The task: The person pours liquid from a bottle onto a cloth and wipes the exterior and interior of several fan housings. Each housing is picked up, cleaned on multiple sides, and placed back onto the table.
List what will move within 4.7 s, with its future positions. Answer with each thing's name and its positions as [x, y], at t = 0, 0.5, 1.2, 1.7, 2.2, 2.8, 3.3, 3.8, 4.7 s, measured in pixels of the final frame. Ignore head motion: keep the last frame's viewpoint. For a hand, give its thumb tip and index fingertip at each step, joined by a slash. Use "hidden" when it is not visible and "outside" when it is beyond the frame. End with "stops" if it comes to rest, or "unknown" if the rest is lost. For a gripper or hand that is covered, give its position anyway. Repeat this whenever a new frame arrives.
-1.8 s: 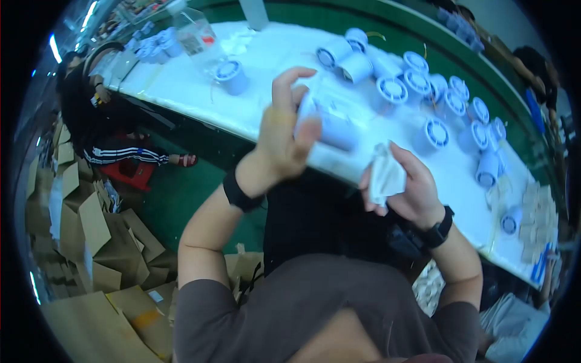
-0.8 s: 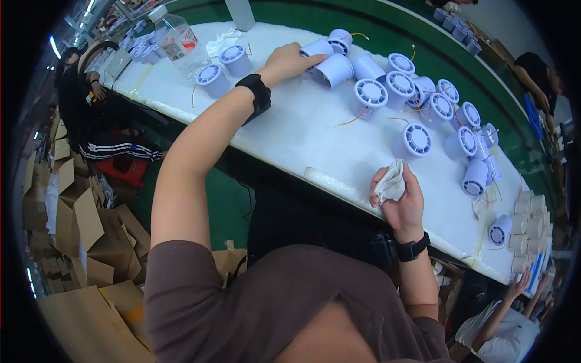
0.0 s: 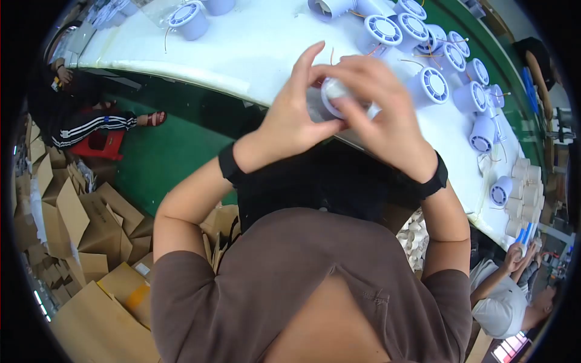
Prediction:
white wiping cloth: [338, 92] [323, 101] [401, 87] [377, 88] [451, 84] [380, 142] [404, 88] [380, 149] [388, 81]
white cylindrical fan housing: [329, 98] [322, 103] [349, 98] [375, 120] [381, 95] [393, 122] [371, 131] [382, 116] outside
left hand: [345, 123]/[328, 48] [350, 127]/[323, 50] [350, 115]/[364, 69] [373, 79]/[370, 66] [334, 39]/[358, 63] [357, 77]/[372, 47] [355, 65]/[362, 57] [381, 140]/[357, 46] outside
right hand: [362, 90]/[353, 62] [345, 105]/[341, 93] [404, 79]/[399, 80] [392, 107]/[397, 81] [438, 105]/[438, 77] [395, 104]/[380, 88] [392, 101]/[387, 83] [397, 103]/[382, 86] [403, 61]/[380, 77]

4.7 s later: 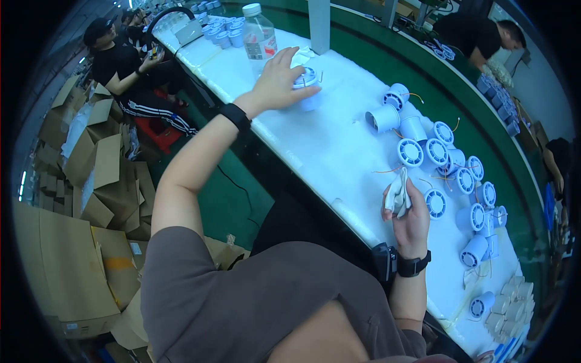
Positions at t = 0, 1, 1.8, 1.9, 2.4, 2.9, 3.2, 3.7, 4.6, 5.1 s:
white wiping cloth: [397, 193] [427, 204] [436, 206] [438, 209] [455, 215] [458, 211] [449, 203] [445, 203] [445, 192] [346, 163]
white cylindrical fan housing: [281, 89] [281, 89] [289, 94] [302, 90] [387, 60] [384, 53] [384, 53] [384, 53] hidden hidden
white cylindrical fan housing: [306, 88] [387, 60] [394, 51] [394, 51] [394, 51] [394, 51] [394, 51] [394, 51] hidden hidden
white cylindrical fan housing: [396, 97] [396, 97] [396, 97] [396, 97] [396, 97] [396, 97] [401, 98] [406, 98] [342, 156] [341, 164]
left hand: [316, 90]/[305, 67] [386, 68]/[376, 45] [291, 99]/[301, 80] [306, 90]/[316, 74] [390, 64]/[393, 54] [386, 100]/[372, 83] [396, 112]/[383, 92] [407, 99]/[404, 81] [341, 139]/[343, 152] [354, 175]/[349, 156]
right hand: [414, 180]/[392, 189] [442, 197]/[418, 198] [453, 200]/[431, 197] [456, 202]/[431, 200] [469, 212]/[443, 209] [476, 214]/[456, 200] [465, 201]/[447, 192] [463, 199]/[446, 190] [461, 191]/[444, 178] [362, 160]/[357, 147]

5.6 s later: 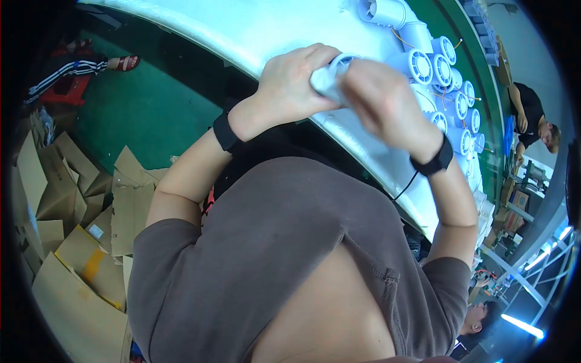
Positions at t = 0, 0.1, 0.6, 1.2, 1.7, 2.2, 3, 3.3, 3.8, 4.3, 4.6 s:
white wiping cloth: [327, 81] [351, 65] [370, 66] [368, 76] [368, 112] [357, 59] [344, 129] [360, 79] [372, 111] [380, 110] [393, 104]
white cylindrical fan housing: [340, 74] [341, 77] [350, 75] [351, 83] [331, 53] [341, 85] [361, 96] [349, 84] outside stops
white cylindrical fan housing: [381, 11] [381, 11] [381, 11] [381, 11] [381, 11] [381, 11] [381, 11] [381, 11] [381, 11] [377, 9] [355, 16]
left hand: [345, 103]/[338, 58] [345, 102]/[338, 59] [346, 96]/[342, 54] [366, 61]/[344, 43] [299, 41]/[328, 34] [311, 47]/[333, 52] [339, 89]/[351, 49] [347, 81]/[353, 24] outside [386, 26]/outside [362, 48]/outside
right hand: [353, 84]/[352, 78] [363, 75]/[362, 69] [373, 62]/[378, 59] [379, 94]/[385, 83] [392, 80]/[376, 73] [370, 83]/[359, 70] [368, 115]/[357, 95] [385, 101]/[372, 83] [388, 92]/[368, 93] [394, 98]/[376, 101] [406, 100]/[389, 98]

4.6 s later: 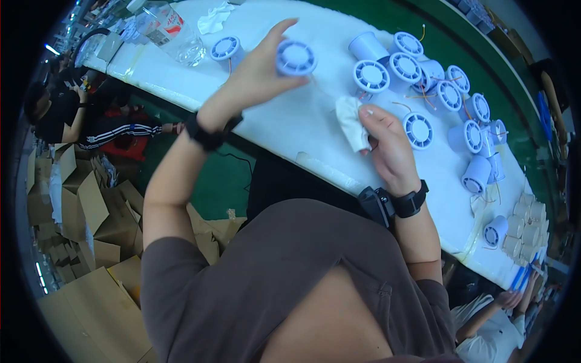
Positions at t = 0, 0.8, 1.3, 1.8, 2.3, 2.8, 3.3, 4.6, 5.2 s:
white wiping cloth: [352, 123] [289, 104] [320, 111] [271, 131] [348, 129] [330, 104] [340, 101] [404, 146] [433, 168]
white cylindrical fan housing: [295, 60] [291, 126] [296, 120] [286, 139] [290, 118] [297, 141] [304, 137] [256, 41] [254, 54]
left hand: [309, 84]/[301, 29] [311, 144]/[265, 90] [305, 136]/[291, 90] [266, 114]/[283, 106] [255, 121]/[289, 95] [249, 141]/[292, 90] [264, 116]/[308, 93] [271, 42]/[257, 23] [379, 96]/[375, 57]
right hand: [364, 113]/[347, 118] [304, 120]/[300, 114] [320, 101]/[320, 99] [311, 132]/[308, 118] [371, 101]/[337, 107] [342, 134]/[327, 114] [345, 126]/[338, 112] [427, 123]/[397, 130] [458, 156]/[433, 155]

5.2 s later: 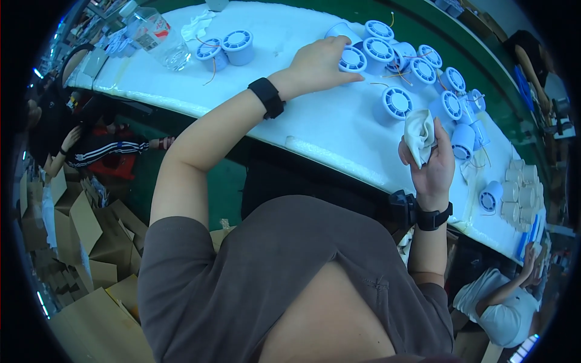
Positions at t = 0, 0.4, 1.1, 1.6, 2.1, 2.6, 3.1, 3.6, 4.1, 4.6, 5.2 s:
white wiping cloth: [418, 136] [375, 88] [313, 87] [338, 102] [297, 93] [336, 61] [325, 146] [322, 89] [350, 102] [327, 152] [359, 103]
white cylindrical fan housing: [350, 61] [310, 107] [305, 110] [306, 106] [289, 110] [284, 111] [298, 119] [301, 117] [288, 105] [313, 110] hidden
left hand: [359, 80]/[351, 46] [319, 124]/[308, 58] [322, 128]/[296, 69] [319, 118]/[314, 76] [280, 90]/[293, 87] [256, 82]/[296, 90] [270, 104]/[299, 86] [278, 77]/[315, 100] [285, 119]/[287, 74] [310, 118]/[314, 77] [311, 52]/[296, 18]
right hand: [440, 122]/[416, 123] [388, 87]/[373, 88] [324, 102]/[325, 97] [347, 96]/[348, 94] [306, 101]/[303, 84] [359, 80]/[332, 68] [338, 108]/[324, 93] [340, 100]/[332, 90] [344, 114]/[332, 108] [335, 93]/[324, 112] [368, 81]/[356, 97]

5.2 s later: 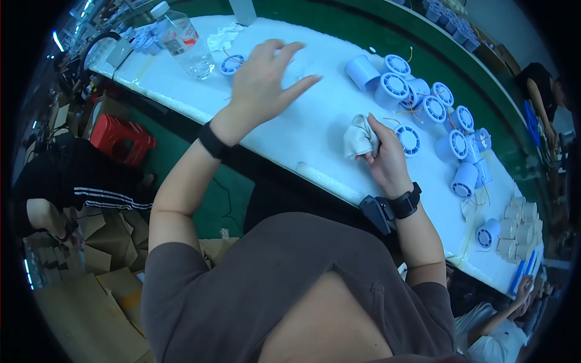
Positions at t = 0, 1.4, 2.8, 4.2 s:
white wiping cloth: [360, 138] [309, 129] [322, 128] [328, 173]
white cylindrical fan housing: [362, 72] [311, 132] [318, 148] [312, 137]
left hand: [317, 83]/[303, 45] [326, 149]/[301, 94] [298, 125]/[306, 130] [290, 137]/[305, 120]
right hand: [373, 115]/[358, 132] [324, 139]/[316, 127] [326, 126]/[319, 93] [329, 153]/[321, 148]

